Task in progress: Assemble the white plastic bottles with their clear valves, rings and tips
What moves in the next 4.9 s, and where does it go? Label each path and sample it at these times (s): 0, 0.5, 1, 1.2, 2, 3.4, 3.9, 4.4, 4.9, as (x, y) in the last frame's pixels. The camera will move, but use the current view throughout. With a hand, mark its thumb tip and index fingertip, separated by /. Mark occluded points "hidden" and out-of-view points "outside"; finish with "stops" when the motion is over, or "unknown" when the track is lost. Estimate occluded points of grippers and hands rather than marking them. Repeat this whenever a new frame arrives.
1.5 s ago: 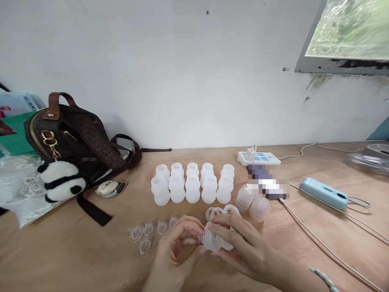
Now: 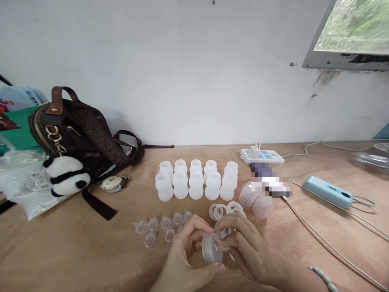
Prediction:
clear silicone nipple tip: (216, 247) (220, 248) (235, 253) (232, 254) (238, 224) (242, 238) (238, 225) (244, 233) (229, 211)
translucent screw ring: (210, 247) (207, 247) (221, 250) (218, 251) (227, 222) (231, 238) (225, 226) (233, 236) (218, 213)
white plastic bottle: (164, 187) (164, 187) (164, 187) (164, 187) (192, 222) (205, 243) (198, 232) (207, 244) (194, 225)
left hand: (224, 269)/(212, 237) (222, 275)/(209, 240) (196, 225)/(183, 198) (170, 187)/(153, 173) (195, 229)/(194, 211) (213, 256)/(214, 228) (207, 241)/(206, 220) (209, 256)/(211, 232) (201, 231)/(197, 213)
right hand: (231, 240)/(224, 251) (244, 243)/(233, 253) (226, 259)/(215, 235) (226, 254)/(215, 234) (235, 224)/(225, 215) (228, 243)/(226, 224) (230, 241)/(223, 211) (227, 248)/(227, 232) (246, 185)/(252, 184)

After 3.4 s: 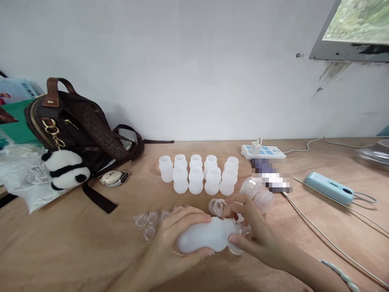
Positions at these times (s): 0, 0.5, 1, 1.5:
clear silicone nipple tip: (241, 232) (237, 219) (243, 228) (229, 205)
translucent screw ring: (230, 232) (224, 220) (232, 230) (218, 207)
white plastic bottle: (204, 236) (197, 226) (206, 237) (193, 219)
left hand: (212, 249)/(213, 222) (206, 235)/(205, 214) (208, 249)/(210, 226) (200, 225)/(196, 207)
right hand: (227, 236)/(225, 218) (229, 235)/(222, 206) (226, 241)/(226, 226) (246, 180)/(253, 179)

